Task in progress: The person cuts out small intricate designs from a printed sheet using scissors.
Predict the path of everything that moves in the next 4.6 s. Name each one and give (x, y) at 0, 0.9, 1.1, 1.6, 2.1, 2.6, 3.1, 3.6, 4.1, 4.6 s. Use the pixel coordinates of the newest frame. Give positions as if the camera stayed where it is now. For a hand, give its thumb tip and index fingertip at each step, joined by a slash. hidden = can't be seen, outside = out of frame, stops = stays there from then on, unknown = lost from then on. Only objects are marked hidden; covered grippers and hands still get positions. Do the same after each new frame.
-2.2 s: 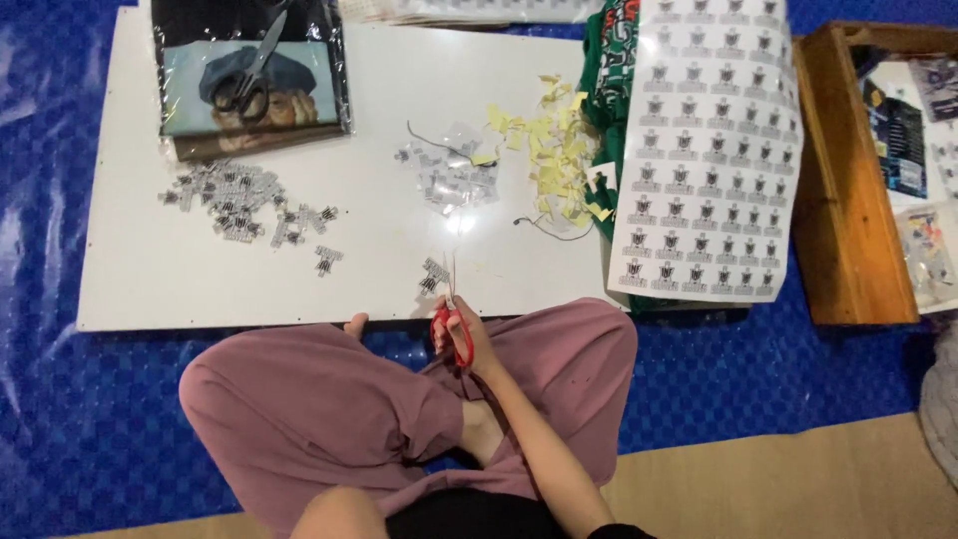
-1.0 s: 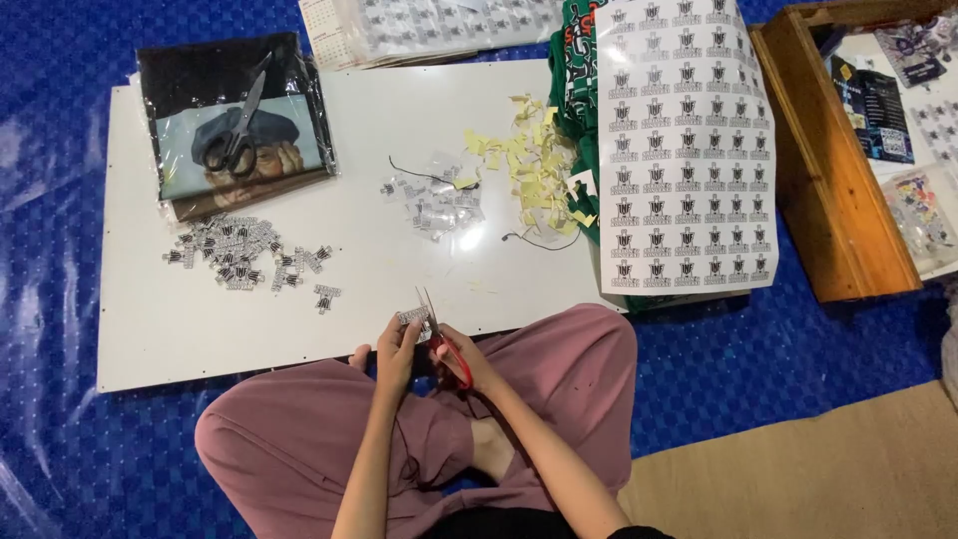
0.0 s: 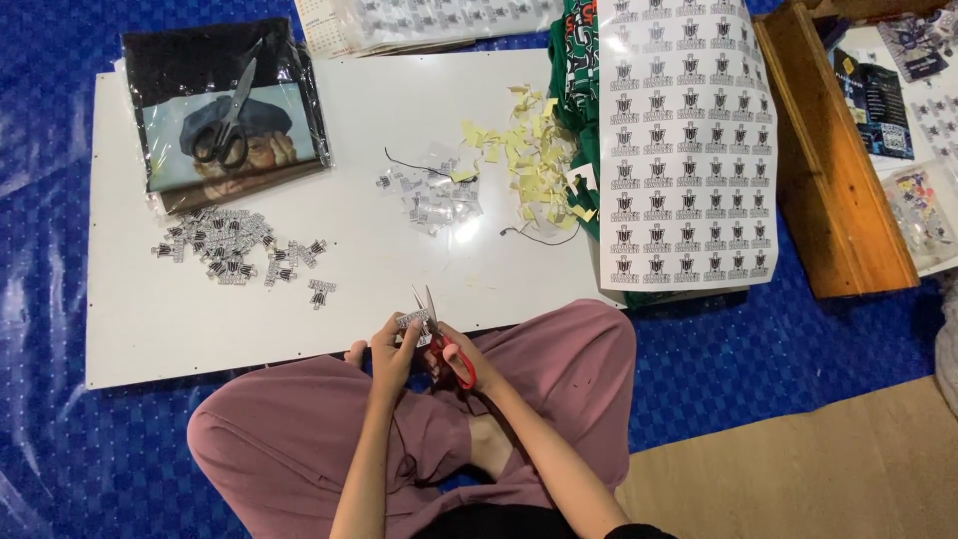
right hand: (451, 351)/(416, 333) (454, 358)/(415, 330) (453, 358)/(414, 335) (447, 362)/(417, 357) stops

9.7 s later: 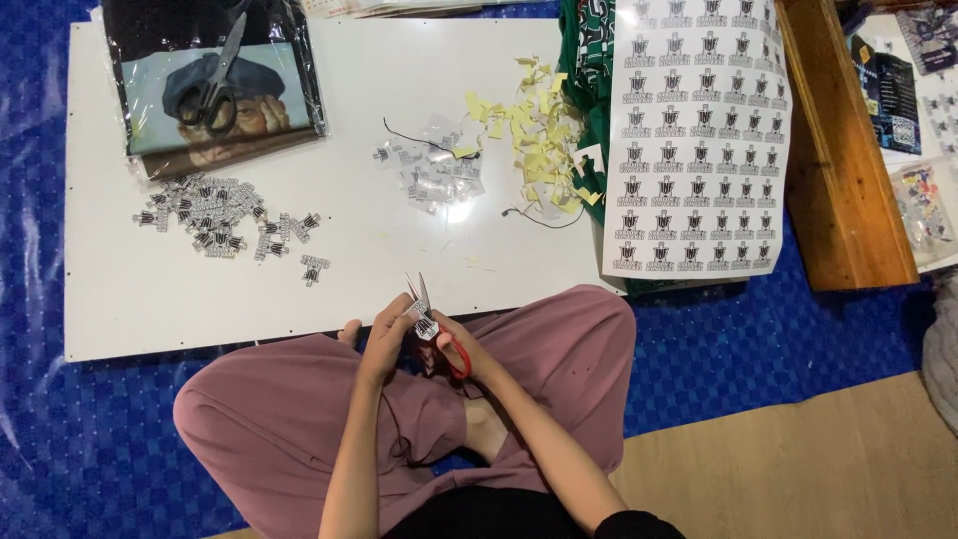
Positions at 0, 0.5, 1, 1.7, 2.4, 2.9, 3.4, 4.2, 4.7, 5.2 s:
small printed logo cutout: (422, 319) (410, 318) (404, 302) (407, 303) (407, 303) (403, 300) stops
left hand: (418, 314)/(419, 324) (414, 312)/(411, 326) (405, 295)/(398, 312) (407, 296)/(399, 311) (407, 295)/(399, 312) (402, 294)/(398, 311) (390, 287)/(389, 306) (405, 297)/(397, 311) stops

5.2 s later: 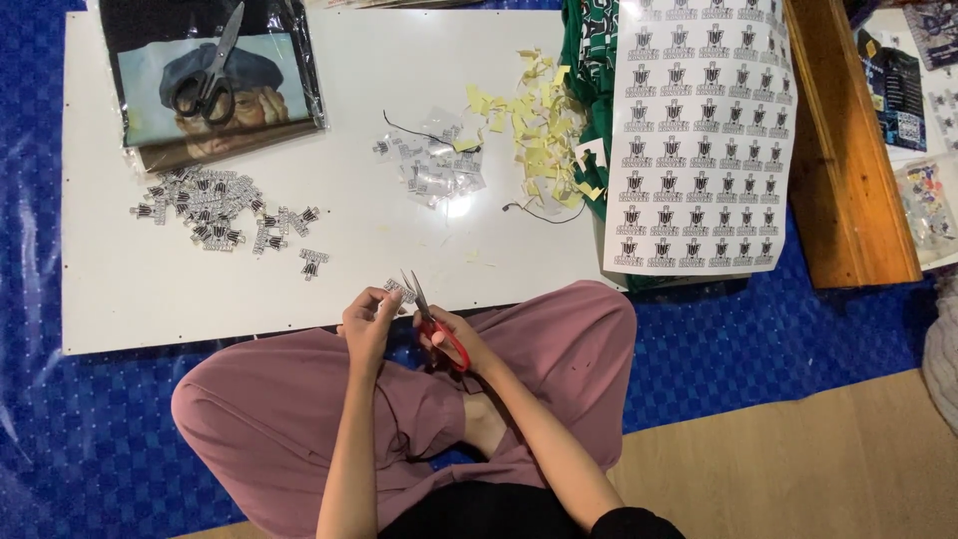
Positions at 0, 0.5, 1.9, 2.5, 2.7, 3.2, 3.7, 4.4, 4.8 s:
left hand: (401, 293)/(396, 306) (420, 303)/(405, 293) (412, 295)/(411, 311) stops

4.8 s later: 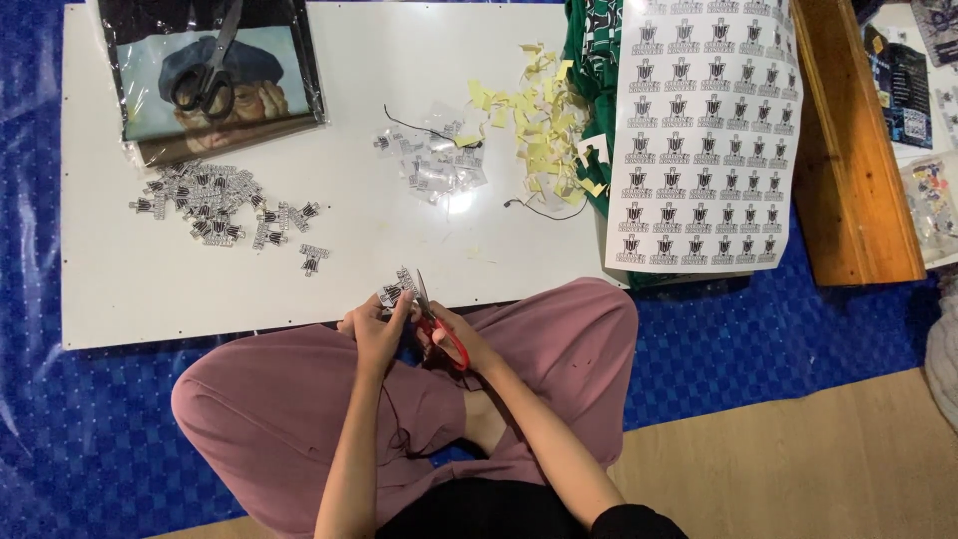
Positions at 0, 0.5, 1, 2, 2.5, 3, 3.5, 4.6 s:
right hand: (437, 338)/(410, 319) (438, 339)/(410, 323) (437, 341)/(409, 324) (441, 338)/(412, 326) (441, 339)/(413, 325) (439, 339)/(414, 328) (441, 342)/(414, 333) (443, 339)/(413, 339)

